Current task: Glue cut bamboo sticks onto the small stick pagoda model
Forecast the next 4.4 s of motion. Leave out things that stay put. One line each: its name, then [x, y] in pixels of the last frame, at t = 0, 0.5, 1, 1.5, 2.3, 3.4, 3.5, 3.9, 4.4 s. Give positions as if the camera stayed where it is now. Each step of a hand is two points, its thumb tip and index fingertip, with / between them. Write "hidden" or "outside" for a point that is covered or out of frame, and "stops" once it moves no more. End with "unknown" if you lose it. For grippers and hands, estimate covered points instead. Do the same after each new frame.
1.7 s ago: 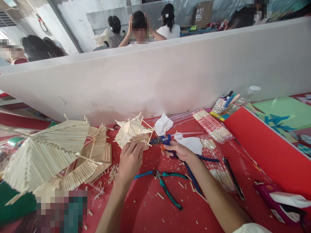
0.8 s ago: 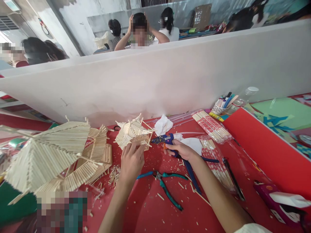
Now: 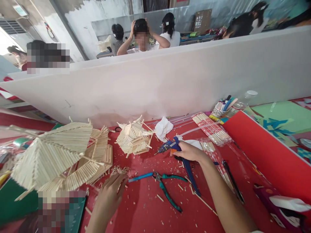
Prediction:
blue hot glue gun: [170, 146] [167, 149] [163, 153] [162, 153] [161, 154] [158, 153] stops
short cut bamboo stick: hidden hidden hidden hidden [134, 166] [149, 164] stops
left hand: [123, 180]/[128, 177] [112, 183]/[116, 178] [118, 182]/[123, 177] [121, 179]/[123, 179] [132, 169]/[137, 166] [146, 164]/[148, 166] [146, 164]/[147, 165] [143, 164]/[144, 165] [147, 164]/[148, 163]
right hand: [172, 154]/[171, 151] [173, 158]/[176, 158] [170, 161]/[170, 158] [168, 161]/[168, 157] [168, 162]/[168, 157] [146, 166]/[149, 168] [147, 165]/[150, 168] [156, 165]/[149, 163] [149, 161]/[148, 162]

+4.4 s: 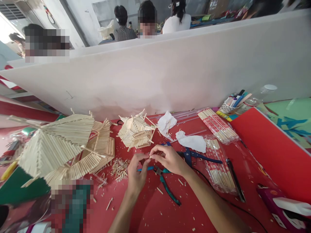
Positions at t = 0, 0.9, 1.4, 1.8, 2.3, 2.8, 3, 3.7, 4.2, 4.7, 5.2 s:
short cut bamboo stick: [149, 157] [151, 151] hidden hidden hidden hidden hidden hidden hidden hidden hidden
left hand: [148, 159]/[149, 158] [147, 157]/[152, 153] [147, 147]/[149, 147] [147, 146]/[149, 146] [147, 145]/[148, 145] [144, 145]/[148, 142] [144, 144]/[148, 141] [146, 143]/[148, 143] [145, 145]/[149, 144] [146, 145]/[148, 143] [123, 152]/[129, 147]
right hand: [150, 156]/[150, 157] [150, 149]/[152, 151] [161, 142]/[159, 142] [162, 142]/[159, 142] [162, 142]/[160, 143] [163, 142]/[160, 144] [162, 142]/[160, 144] [162, 142]/[159, 145] [162, 142]/[159, 145] [162, 143]/[160, 145] [154, 150]/[147, 142]

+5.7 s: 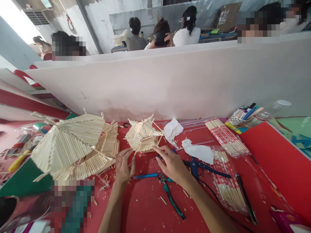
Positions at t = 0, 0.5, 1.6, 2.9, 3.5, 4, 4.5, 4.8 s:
left hand: [132, 157]/[133, 151] [130, 156]/[131, 150] [136, 153]/[135, 149] [135, 145]/[135, 140] [132, 156]/[136, 149] [134, 152]/[136, 148] stops

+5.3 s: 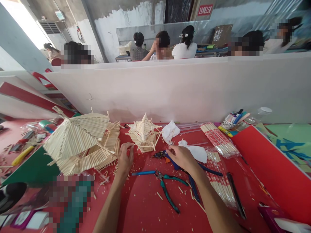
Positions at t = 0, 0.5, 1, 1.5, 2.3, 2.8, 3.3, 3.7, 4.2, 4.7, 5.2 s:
blue hot glue gun: [164, 154] [167, 154] [174, 140] [161, 143] [151, 150] [153, 149] stops
right hand: [167, 150]/[169, 154] [169, 158]/[174, 159] [176, 149]/[176, 148] [163, 151]/[162, 150] [145, 151]/[153, 154] [147, 150]/[155, 154] [148, 148]/[152, 152] stops

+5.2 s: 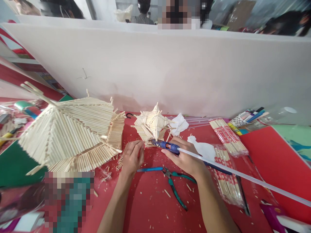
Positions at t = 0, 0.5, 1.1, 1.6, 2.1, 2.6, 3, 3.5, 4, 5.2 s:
blue hot glue gun: [167, 146] [169, 145] [175, 154] [201, 176] [207, 196] [188, 201] [179, 182] [187, 182] [190, 180] [190, 180]
left hand: [141, 147]/[146, 143] [139, 147]/[145, 142] [139, 148]/[145, 142] [138, 148]/[143, 143] [139, 147]/[143, 144] [137, 151]/[140, 151] [134, 160]/[137, 153] [128, 164]/[133, 161] [122, 162]/[131, 161] unknown
right hand: [163, 148]/[165, 150] [164, 148]/[168, 151] [163, 148]/[166, 150] [180, 159]/[180, 157] [186, 166]/[189, 164] [183, 173]/[183, 168] [175, 164]/[176, 162] [174, 164]/[176, 161] [180, 141]/[178, 136] [189, 138]/[185, 136]

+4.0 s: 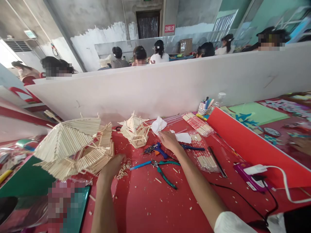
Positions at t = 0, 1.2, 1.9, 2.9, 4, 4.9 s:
short cut bamboo stick: hidden [165, 131] [165, 126] [141, 156] [137, 152] [137, 152]
right hand: [160, 136]/[159, 133] [165, 132]/[164, 132] [168, 129]/[166, 130] [142, 161]/[139, 162] [134, 156]/[133, 156] [134, 153]/[133, 154]

